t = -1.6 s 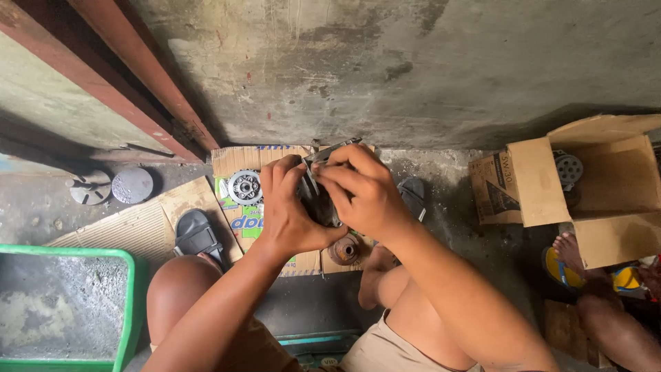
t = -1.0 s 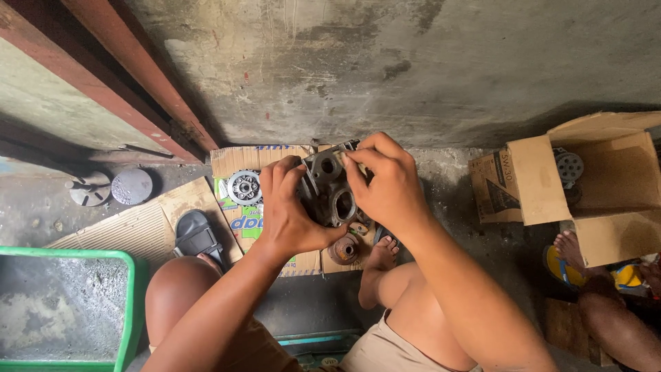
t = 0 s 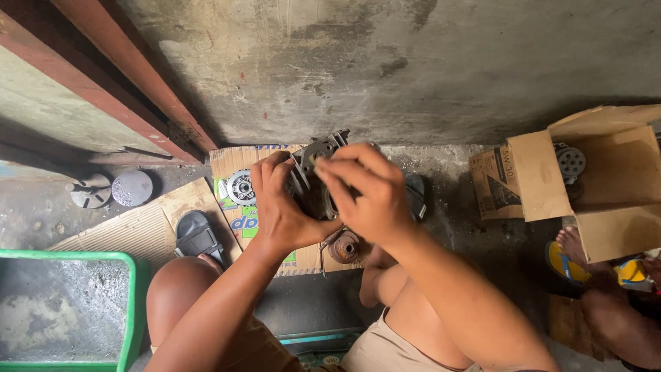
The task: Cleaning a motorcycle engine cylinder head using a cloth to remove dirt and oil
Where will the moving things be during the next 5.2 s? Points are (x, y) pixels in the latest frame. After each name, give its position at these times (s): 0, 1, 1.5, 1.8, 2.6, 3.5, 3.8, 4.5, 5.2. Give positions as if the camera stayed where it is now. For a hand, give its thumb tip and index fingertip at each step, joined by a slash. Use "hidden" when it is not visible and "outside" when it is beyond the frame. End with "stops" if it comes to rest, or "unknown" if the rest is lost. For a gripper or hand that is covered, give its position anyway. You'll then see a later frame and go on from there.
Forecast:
grey finned engine cylinder head: (319, 182) (325, 185) (320, 193) (325, 190) (331, 198) (332, 198) (329, 196) (326, 194) (332, 194)
dirty khaki cloth: (321, 162) (334, 156) (311, 163) (331, 169) (346, 182) (347, 183) (347, 178) (331, 161) (338, 155)
left hand: (338, 203)/(291, 166) (347, 212)/(297, 170) (354, 213)/(307, 171) (349, 215)/(300, 171) (355, 222)/(327, 183) (355, 220)/(326, 179) (352, 216)/(316, 175) (347, 213)/(310, 175) (351, 219)/(312, 178)
right hand: (324, 169)/(319, 170) (338, 162)/(336, 165) (316, 167)/(313, 169) (335, 165)/(332, 167) (354, 177)/(343, 175) (349, 177)/(342, 173) (357, 164)/(339, 158) (339, 181)/(330, 169) (352, 166)/(345, 164)

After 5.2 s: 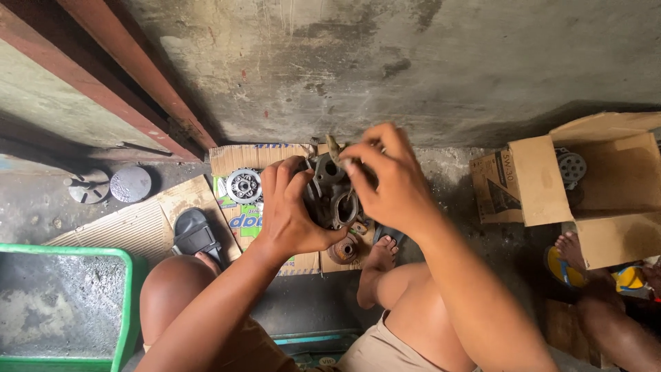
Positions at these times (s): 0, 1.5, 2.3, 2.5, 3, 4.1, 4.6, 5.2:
grey finned engine cylinder head: (330, 192) (327, 192) (331, 193) (329, 194) (333, 202) (331, 206) (335, 209) (323, 231)
dirty khaki cloth: (337, 153) (341, 166) (348, 164) (344, 170) (344, 186) (346, 181) (337, 183) (352, 234)
left hand: (349, 217)/(310, 176) (345, 214)/(313, 169) (344, 214)/(321, 171) (344, 215)/(321, 172) (342, 221)/(333, 177) (339, 226)/(327, 181) (336, 241)/(320, 176) (327, 276)/(313, 186)
right hand: (350, 164)/(344, 162) (343, 178)/(338, 170) (351, 172)/(340, 159) (347, 177)/(337, 166) (348, 196)/(345, 178) (349, 189)/(339, 183) (357, 183)/(339, 184) (338, 281)/(322, 207)

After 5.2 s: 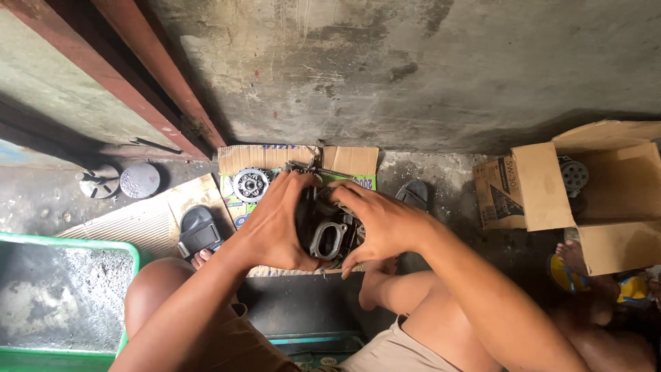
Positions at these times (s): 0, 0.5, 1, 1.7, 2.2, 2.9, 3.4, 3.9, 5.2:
grey finned engine cylinder head: (329, 227) (330, 248) (351, 176) (298, 169) (300, 176) (293, 177) (299, 171) (283, 156) (290, 162)
dirty khaki cloth: (357, 231) (358, 231) (395, 186) (359, 187) (380, 194) (364, 219) (370, 196) (355, 162) (350, 165)
left hand: (332, 271)/(321, 183) (314, 292)/(328, 184) (348, 245)/(314, 147) (251, 186)/(258, 112) (240, 182)/(270, 117) (257, 192)/(262, 120) (259, 183)/(264, 116) (238, 161)/(247, 110) (257, 163)/(252, 114)
right hand: (342, 276)/(329, 204) (368, 267)/(342, 221) (357, 206)/(386, 163) (357, 187)/(341, 179) (393, 171)/(366, 176) (359, 191)/(338, 188) (364, 177)/(346, 182) (355, 169)/(349, 151) (347, 168)/(336, 167)

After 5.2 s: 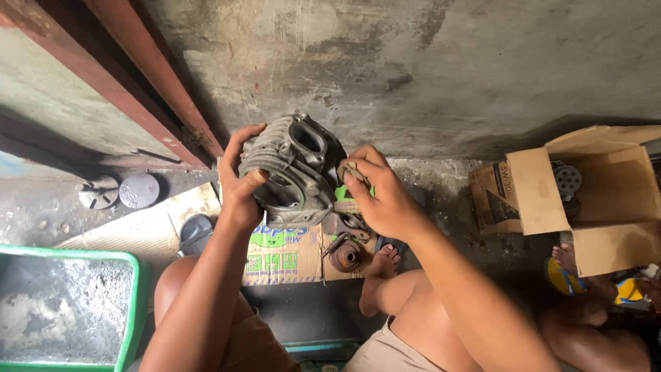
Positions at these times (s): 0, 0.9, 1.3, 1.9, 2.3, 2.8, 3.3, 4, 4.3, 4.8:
grey finned engine cylinder head: (292, 170) (290, 170) (294, 179) (298, 166) (287, 158) (305, 177) (295, 165) stops
dirty khaki cloth: (351, 173) (347, 171) (357, 179) (313, 151) (337, 166) (330, 171) (357, 149) (360, 153) (332, 163) (328, 161)
left hand: (261, 172)/(254, 124) (243, 167)/(258, 126) (257, 166)/(263, 130) (274, 144)/(266, 139) (262, 152)/(244, 131) (311, 197)/(274, 139) (320, 206)/(264, 137) (300, 196)/(241, 132) (308, 194)/(251, 136) (306, 200)/(251, 138)
right hand: (348, 175)/(337, 174) (345, 178)/(341, 166) (349, 176)/(346, 183) (320, 154)/(309, 144) (339, 165)/(328, 153) (320, 155)/(310, 144) (357, 141)/(350, 132) (362, 145)/(356, 146) (333, 160)/(322, 157) (336, 162)/(324, 158)

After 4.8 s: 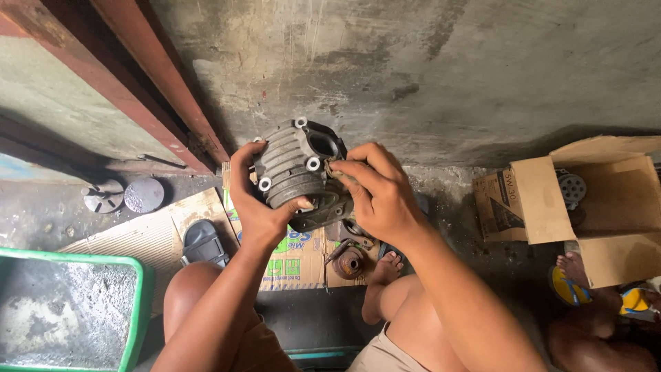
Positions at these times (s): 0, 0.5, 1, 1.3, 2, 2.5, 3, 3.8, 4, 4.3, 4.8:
grey finned engine cylinder head: (302, 174) (308, 173) (313, 183) (312, 182) (314, 177) (303, 169) (318, 181) (312, 177) (316, 180) (313, 186) (318, 187)
dirty khaki cloth: (335, 169) (369, 158) (360, 179) (357, 175) (355, 160) (347, 163) (360, 153) (346, 182) (345, 169) (313, 177) (318, 182)
left hand: (313, 208)/(258, 145) (323, 203)/(268, 144) (327, 215)/(280, 149) (328, 212)/(280, 147) (350, 214)/(295, 161) (339, 197)/(285, 153) (345, 204)/(311, 167) (343, 202)/(292, 160) (347, 208)/(297, 165) (339, 204)/(302, 167) (345, 210)/(305, 169)
right hand: (343, 171)/(331, 166) (374, 157)/(363, 155) (348, 176)/(343, 164) (351, 164)/(347, 175) (344, 157)/(357, 175) (339, 160)/(352, 173) (349, 136)/(361, 157) (342, 182)/(349, 187) (345, 165)/(344, 165) (314, 182)/(318, 182) (320, 184)/(322, 185)

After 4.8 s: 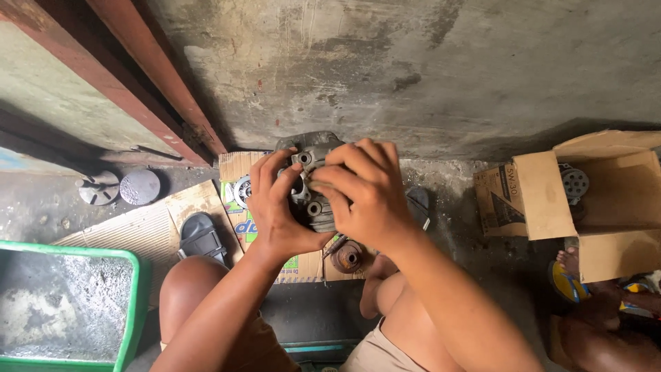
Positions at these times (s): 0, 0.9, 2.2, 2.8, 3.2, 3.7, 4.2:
dirty khaki cloth: (313, 178) (354, 165) (316, 181) (318, 178) (356, 163) (324, 169) (335, 162)
left hand: (341, 206)/(298, 165) (354, 227)/(302, 167) (347, 214)/(297, 166) (347, 213)/(305, 167) (350, 213)/(293, 162) (342, 198)/(290, 158) (346, 205)/(288, 161)
right hand: (315, 180)/(317, 181) (347, 162)/(350, 166) (314, 179)/(315, 178) (315, 177)/(320, 177) (359, 162)/(357, 163) (327, 168)/(321, 169) (341, 165)/(339, 165)

